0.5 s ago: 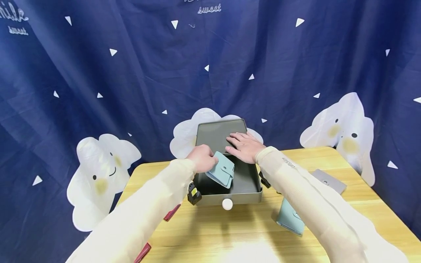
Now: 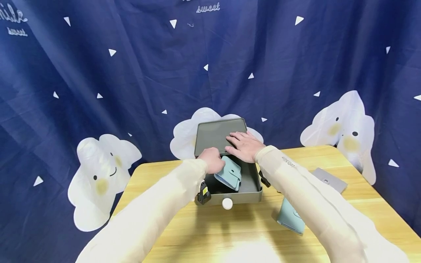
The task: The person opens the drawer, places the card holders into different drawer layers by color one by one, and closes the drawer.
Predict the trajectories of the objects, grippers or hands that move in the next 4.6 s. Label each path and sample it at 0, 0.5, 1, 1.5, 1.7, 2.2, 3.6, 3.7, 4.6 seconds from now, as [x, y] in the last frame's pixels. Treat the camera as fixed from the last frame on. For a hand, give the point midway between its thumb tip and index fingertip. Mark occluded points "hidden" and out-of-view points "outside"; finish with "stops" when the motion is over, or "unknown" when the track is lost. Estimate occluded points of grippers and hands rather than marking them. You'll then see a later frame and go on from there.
light blue card holder: [229, 173] [233, 173] [234, 174] [234, 175] [234, 175] [239, 171] stops
left hand: [219, 164] [222, 163] [221, 164] [223, 175] [224, 175] [228, 171] [227, 171] [225, 169] [211, 147]

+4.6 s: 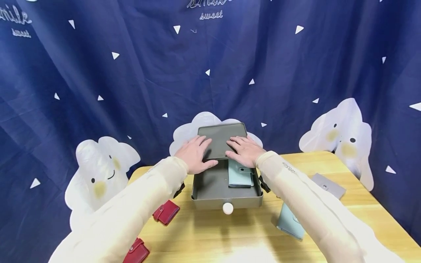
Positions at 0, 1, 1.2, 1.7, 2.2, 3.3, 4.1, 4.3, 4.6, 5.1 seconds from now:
right hand: [226, 147] [225, 147] [225, 147] [225, 147] [238, 144] [293, 174] [301, 195] [302, 198] [302, 204] [303, 212]

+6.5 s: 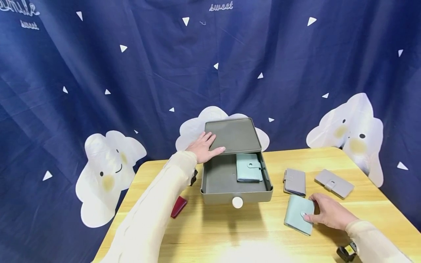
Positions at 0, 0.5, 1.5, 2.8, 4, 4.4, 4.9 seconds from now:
light blue card holder: [299, 215] [297, 213] [296, 213] [306, 187] [282, 170] [265, 168] [245, 169]
right hand: [306, 213] [302, 202] [301, 204] [315, 177] [287, 158] [270, 156] [249, 158]

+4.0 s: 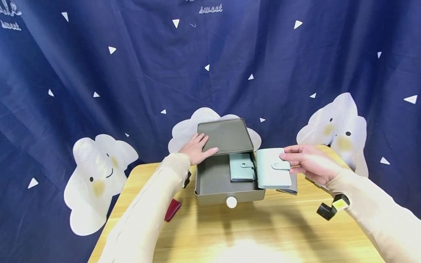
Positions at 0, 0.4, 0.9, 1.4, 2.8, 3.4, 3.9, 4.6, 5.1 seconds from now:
light blue card holder: [274, 168] [257, 167] [237, 169] [228, 173] [214, 180] stops
right hand: [278, 157] [262, 155] [241, 158] [232, 161] [218, 172] [218, 171] [220, 167] [228, 157] [230, 166]

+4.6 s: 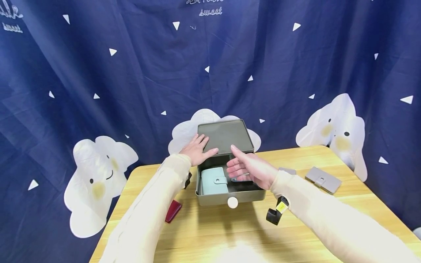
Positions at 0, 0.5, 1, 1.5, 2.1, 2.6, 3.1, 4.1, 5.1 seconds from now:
right hand: [228, 157] [231, 166] [230, 178] [223, 195] [220, 216] [222, 218] [224, 210] [224, 208] [222, 193]

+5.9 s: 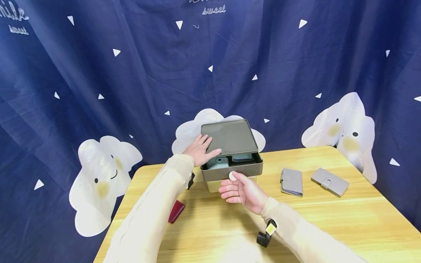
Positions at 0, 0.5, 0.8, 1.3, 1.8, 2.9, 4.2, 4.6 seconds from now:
right hand: [225, 180] [223, 172] [222, 170] [223, 167] [223, 167] [241, 154] [235, 140] [233, 139]

